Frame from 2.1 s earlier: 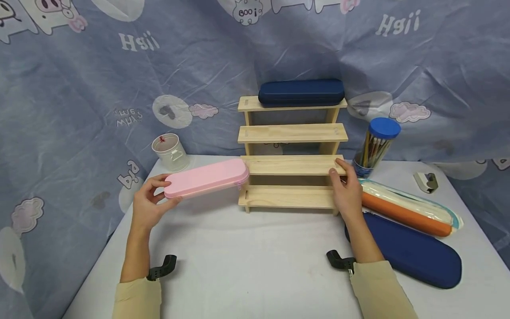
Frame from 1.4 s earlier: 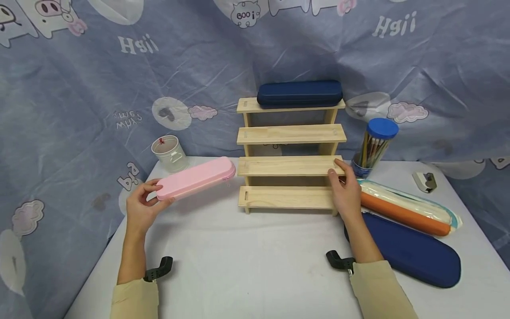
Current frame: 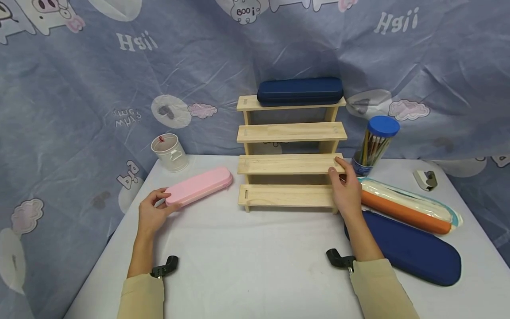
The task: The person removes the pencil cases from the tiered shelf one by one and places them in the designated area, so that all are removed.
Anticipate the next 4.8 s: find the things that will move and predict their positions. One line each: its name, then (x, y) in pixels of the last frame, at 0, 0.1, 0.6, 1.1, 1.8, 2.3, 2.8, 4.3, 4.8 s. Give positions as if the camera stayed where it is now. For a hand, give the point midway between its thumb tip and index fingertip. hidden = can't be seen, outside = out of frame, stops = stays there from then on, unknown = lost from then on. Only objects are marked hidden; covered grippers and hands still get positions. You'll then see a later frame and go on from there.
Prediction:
left hand: (180, 199) (180, 200) (181, 201) (181, 200) (179, 187) (181, 177) (185, 167) (207, 140) (216, 134)

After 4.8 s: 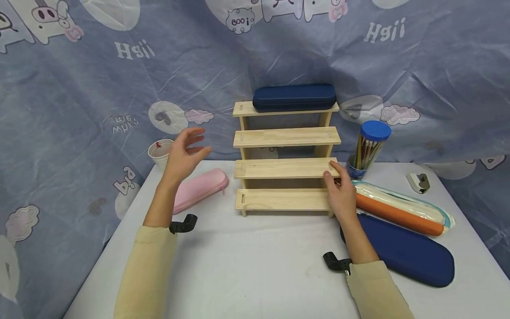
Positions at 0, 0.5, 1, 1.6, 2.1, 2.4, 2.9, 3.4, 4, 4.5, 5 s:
slim navy blue pencil case: (294, 97) (294, 97) (294, 97) (294, 97) (294, 97) (294, 97) (294, 97) (294, 98) (292, 99) (289, 103) (283, 107)
left hand: (212, 139) (220, 133) (229, 126) (240, 118) (247, 113) (254, 107) (267, 102) (271, 106) (272, 112) (272, 115) (264, 119)

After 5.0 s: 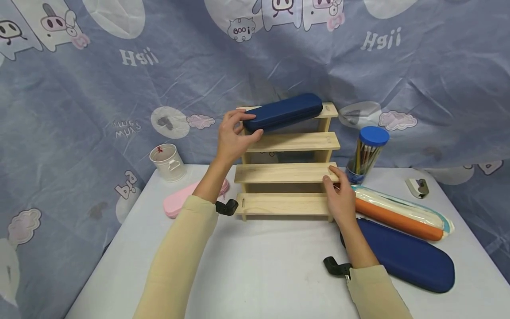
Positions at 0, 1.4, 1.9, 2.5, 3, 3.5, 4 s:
slim navy blue pencil case: (282, 113) (275, 135) (269, 142) (263, 149) (259, 158) (251, 166) (245, 174)
left hand: (264, 124) (248, 149) (242, 157) (236, 165) (233, 173) (226, 182) (221, 190)

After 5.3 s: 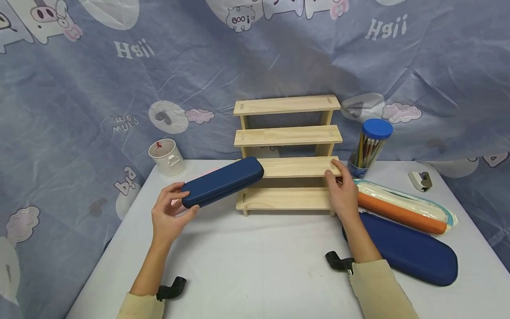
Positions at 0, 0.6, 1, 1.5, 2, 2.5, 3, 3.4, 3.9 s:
slim navy blue pencil case: (222, 183) (205, 187) (196, 188) (190, 194) (189, 203) (182, 208) (183, 213) (185, 215) (186, 217)
left hand: (197, 201) (182, 207) (174, 211) (168, 217) (166, 225) (159, 229) (161, 232) (163, 233) (164, 236)

